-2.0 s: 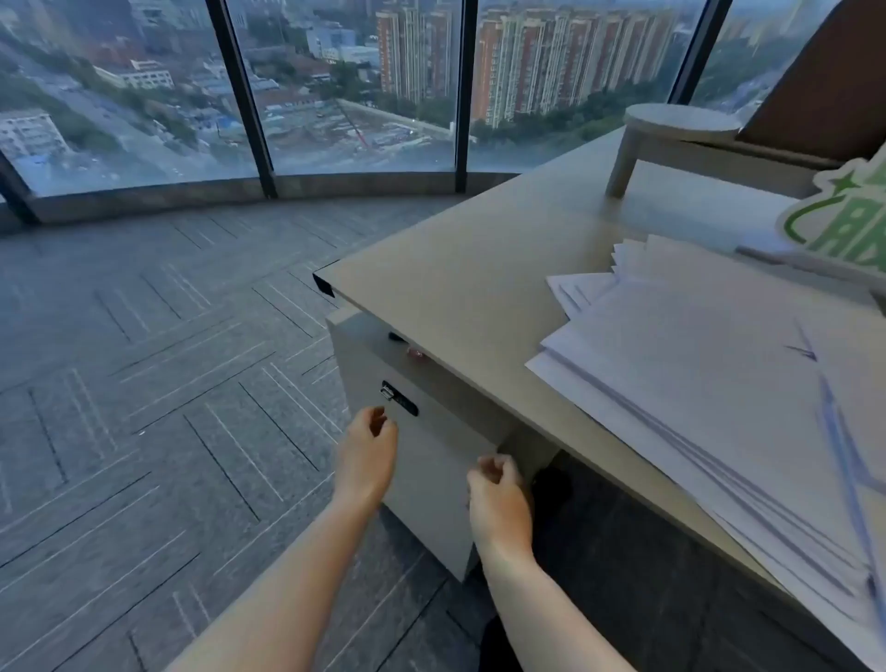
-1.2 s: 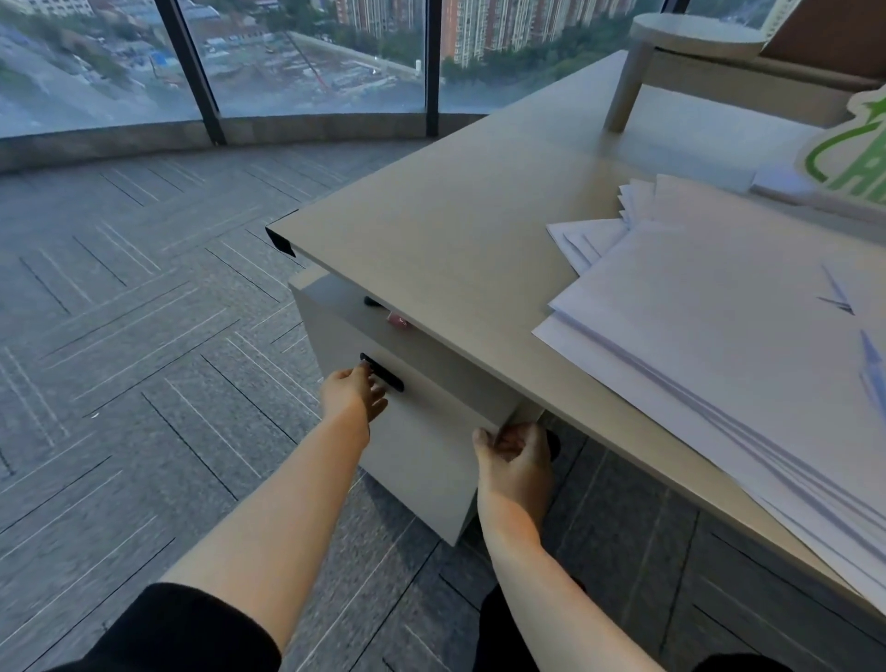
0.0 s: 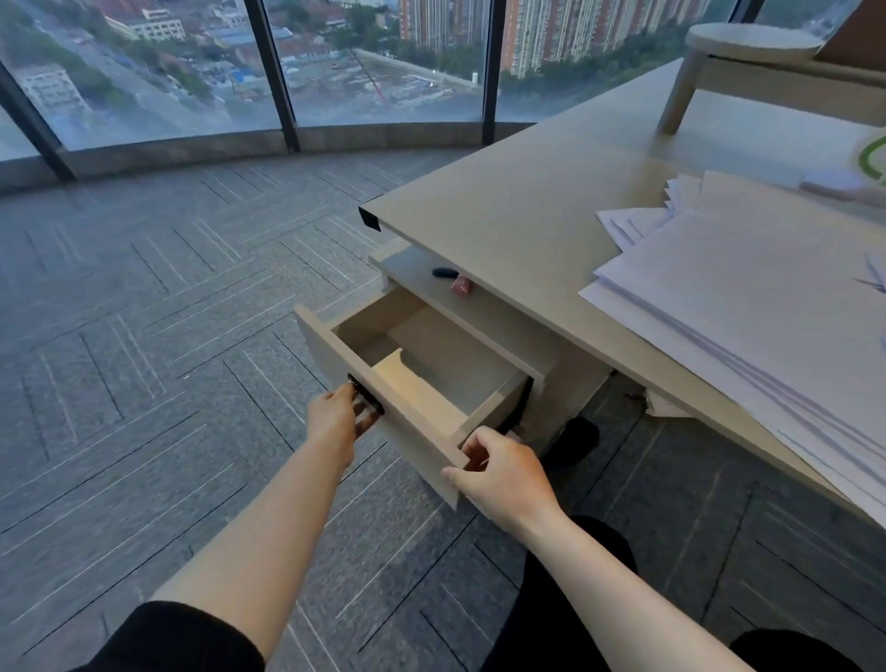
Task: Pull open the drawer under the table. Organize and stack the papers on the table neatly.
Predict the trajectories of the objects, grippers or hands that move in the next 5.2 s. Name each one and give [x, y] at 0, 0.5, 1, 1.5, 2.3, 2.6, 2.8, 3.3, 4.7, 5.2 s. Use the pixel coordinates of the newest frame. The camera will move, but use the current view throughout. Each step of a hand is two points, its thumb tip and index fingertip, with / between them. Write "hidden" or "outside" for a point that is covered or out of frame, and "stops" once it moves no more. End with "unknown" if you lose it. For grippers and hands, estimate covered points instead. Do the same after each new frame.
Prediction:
light wooden drawer: [408, 385] [382, 419] [365, 436] [358, 453] [351, 477] [351, 477] [351, 477] hidden hidden hidden
left hand: [357, 386]/[362, 387] [291, 435]/[301, 433] [249, 464]/[266, 459] [218, 486]/[238, 481] [383, 332]/[387, 312] [665, 274]/[666, 250] [883, 284]/outside outside outside outside
right hand: [444, 467]/[469, 471] [362, 556]/[394, 538] [310, 614]/[345, 580] [276, 651]/[314, 612] [428, 437]/[437, 422] [754, 331]/[737, 337] outside outside outside outside

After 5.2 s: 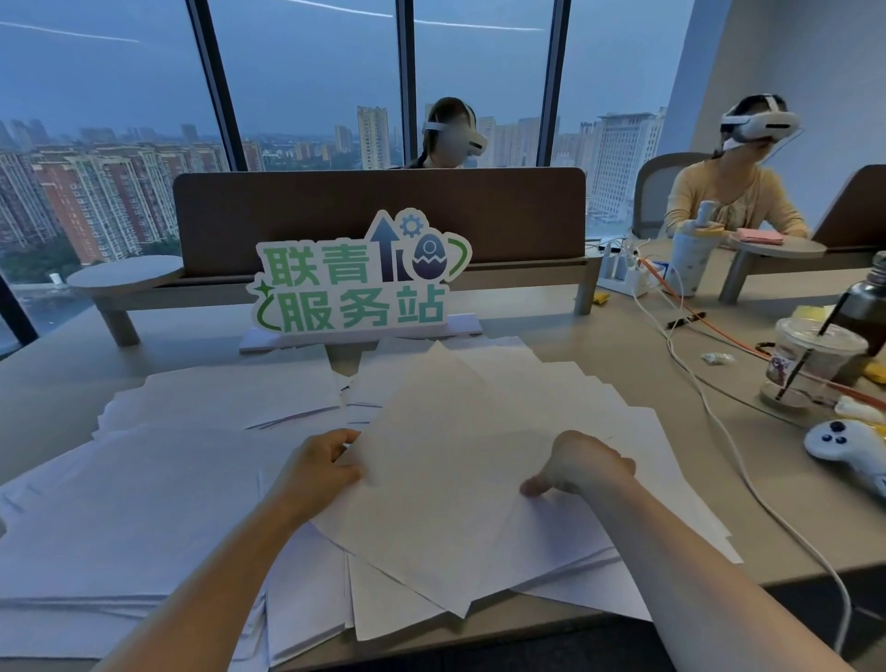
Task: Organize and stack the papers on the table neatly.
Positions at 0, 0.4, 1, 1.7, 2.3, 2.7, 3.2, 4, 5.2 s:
white paper stack: [436, 474] [434, 477] [443, 442] [426, 424] [392, 361] [358, 370] [249, 406] [196, 447] [198, 421]
thin bundle of white sheets: hidden hidden hidden hidden [385, 552] [385, 552] [385, 552] [371, 529] [316, 385]
left hand: [357, 476]/[370, 447] [356, 474]/[368, 452] [380, 469]/[372, 437] [354, 458]/[355, 432] [338, 417]/[314, 379] [322, 439]/[311, 410] [223, 463]/[216, 453] [143, 507]/[134, 486] [178, 480]/[178, 455]
right hand: [520, 487]/[557, 472] [537, 479]/[562, 469] [521, 416]/[501, 417] [519, 361]/[505, 353] [470, 381]/[471, 361] [432, 386]/[427, 357] [434, 446]/[435, 411] [375, 481]/[385, 441] [427, 312]/[429, 311]

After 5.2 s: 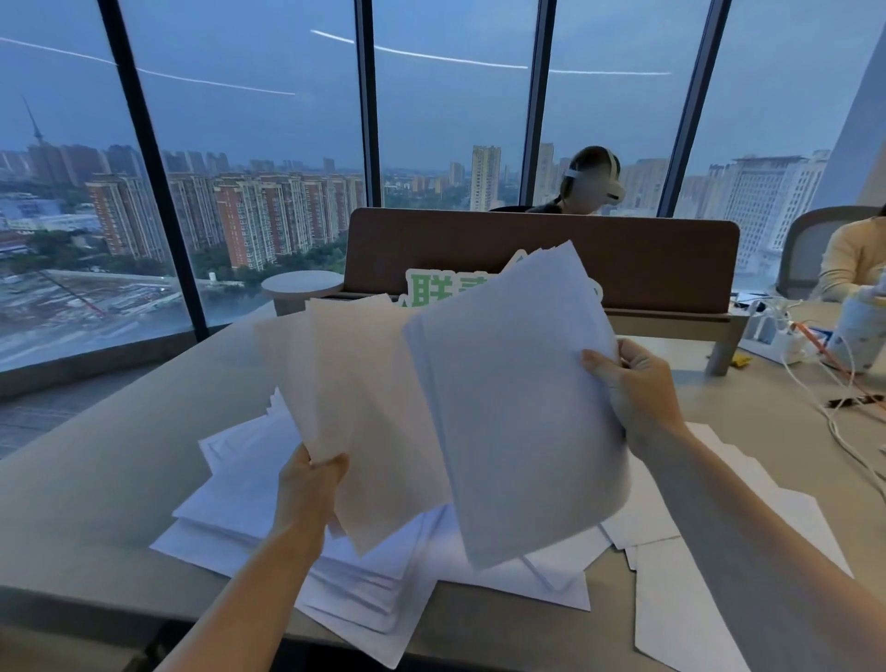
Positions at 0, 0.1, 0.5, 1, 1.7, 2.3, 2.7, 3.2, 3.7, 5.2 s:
white paper stack: [367, 416] [364, 412] [462, 435] [475, 431] [411, 459] [415, 460] [426, 451] [429, 456] [416, 453] [449, 488]
thin bundle of white sheets: [662, 467] [662, 467] [662, 467] [662, 467] [662, 467] [643, 459] [638, 454] [633, 452] [560, 396] hidden
left hand: [345, 461]/[346, 441] [358, 457]/[361, 441] [390, 452]/[403, 437] [434, 456]/[422, 435] [372, 482]/[361, 461] [373, 476]/[359, 460] [383, 465]/[373, 450] [387, 469]/[376, 454] [378, 468]/[367, 452] [401, 477]/[396, 470]
right hand: [579, 352]/[580, 352] [566, 358]/[568, 364] [536, 414]/[534, 402] [540, 395]/[539, 393] [558, 496]/[580, 474] [604, 451]/[597, 459] [583, 460]/[588, 456] [577, 447]/[576, 447] [575, 405]/[567, 405] [502, 469]/[514, 450]

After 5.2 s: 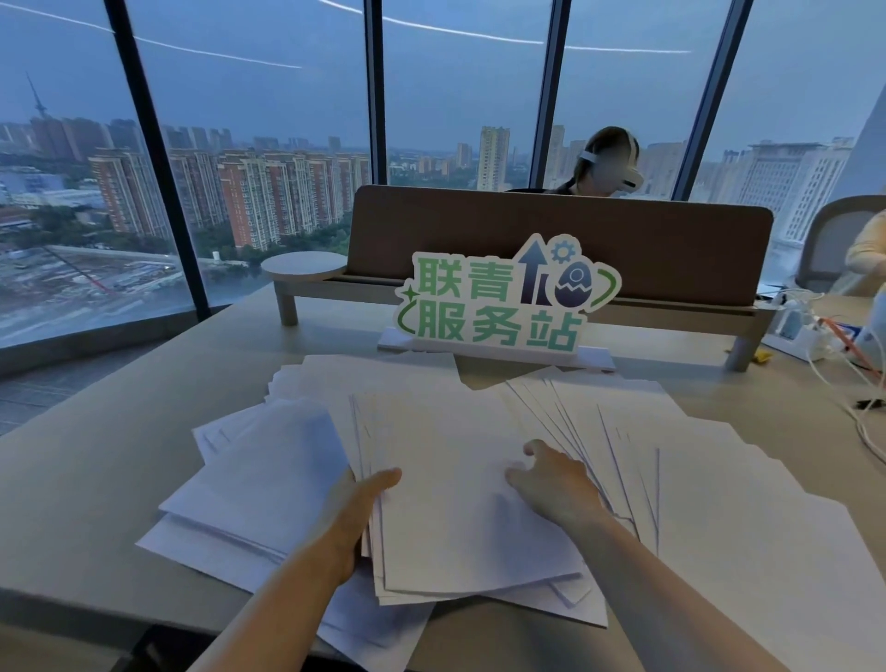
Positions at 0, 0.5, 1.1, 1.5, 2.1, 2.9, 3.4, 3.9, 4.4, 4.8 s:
white paper stack: [454, 488] [447, 480] [464, 478] [477, 484] [457, 476] [513, 522] [506, 531] [493, 409] [505, 390] [493, 391]
fanned bundle of white sheets: [748, 540] [748, 540] [870, 608] [866, 585] [665, 510] hidden hidden hidden hidden hidden
left hand: [403, 476]/[397, 467] [397, 505]/[388, 476] [422, 501]/[407, 467] [432, 505]/[418, 473] [441, 500]/[431, 473] [438, 480]/[427, 474] [455, 512]/[443, 502] [453, 423]/[445, 395] [467, 423]/[444, 402] [443, 431]/[438, 426]
right hand: [510, 468]/[523, 447] [554, 466]/[561, 442] [629, 544]/[665, 516] [682, 510]/[672, 502] [527, 468]/[519, 463] [522, 473]/[521, 463] [571, 491]/[555, 461] [574, 402]/[579, 376] [582, 397]/[588, 375] [571, 386]/[562, 374]

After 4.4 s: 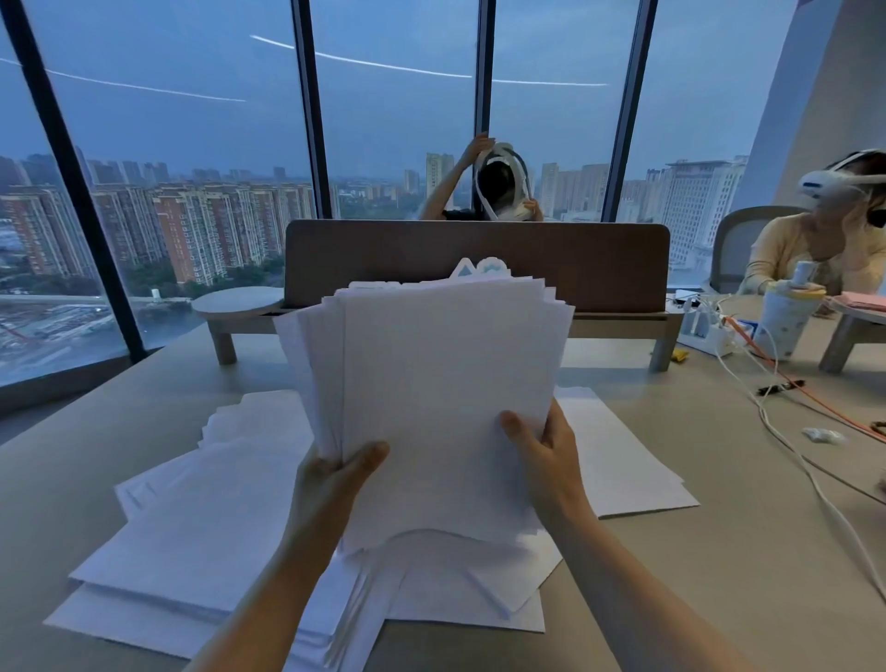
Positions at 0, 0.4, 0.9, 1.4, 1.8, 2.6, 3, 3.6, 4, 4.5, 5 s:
white paper stack: [432, 413] [425, 414] [392, 474] [387, 499] [385, 509] [403, 498] [391, 508] [398, 506] [393, 430] [391, 415] [364, 424]
fanned bundle of white sheets: [616, 454] [616, 454] [616, 454] [547, 449] [450, 465] hidden hidden hidden hidden hidden hidden
left hand: [394, 449]/[376, 430] [379, 458]/[373, 454] [354, 491]/[344, 489] [348, 518]/[343, 516] [345, 525]/[337, 521] [345, 502]/[341, 517] [341, 530]/[342, 525] [355, 545]/[347, 510] [352, 500]/[345, 467] [376, 482]/[356, 469] [325, 479]/[314, 456]
right hand: [504, 412]/[510, 391] [495, 403]/[487, 391] [517, 503]/[545, 476] [561, 485]/[555, 480] [505, 461]/[499, 465] [348, 547]/[374, 548] [460, 488]/[476, 470] [439, 490]/[441, 468] [469, 441]/[467, 433] [475, 437]/[470, 425] [444, 418]/[439, 404]

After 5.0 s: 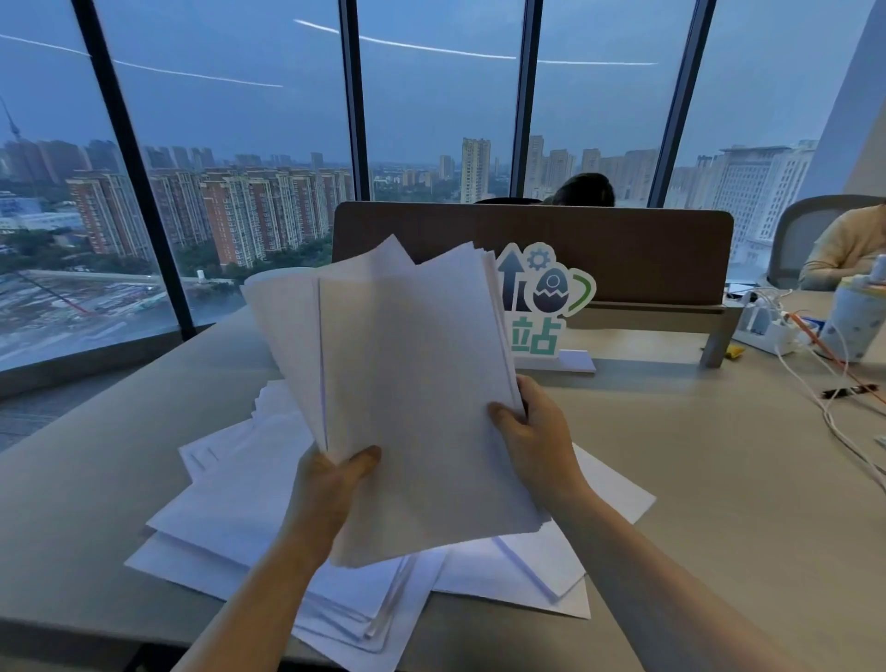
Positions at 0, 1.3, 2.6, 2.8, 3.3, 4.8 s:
white paper stack: [415, 402] [272, 475] [271, 486] [268, 492] [305, 489] [222, 496]
loose white sheets: [533, 561] [501, 514] [325, 460] [316, 465] hidden hidden
thick pile of white sheets: [256, 506] [256, 506] [256, 506] [256, 506] [256, 506] [357, 464]
left hand: [378, 452]/[366, 429] [245, 516]/[231, 508] [283, 518]/[279, 501] [271, 502]/[277, 488] [291, 527]/[280, 500] [180, 544]/[155, 526]
right hand: [495, 401]/[490, 386] [479, 505]/[482, 484] [336, 474]/[331, 464] [315, 489]/[313, 478] [315, 499]/[307, 501] [414, 434]/[414, 439]

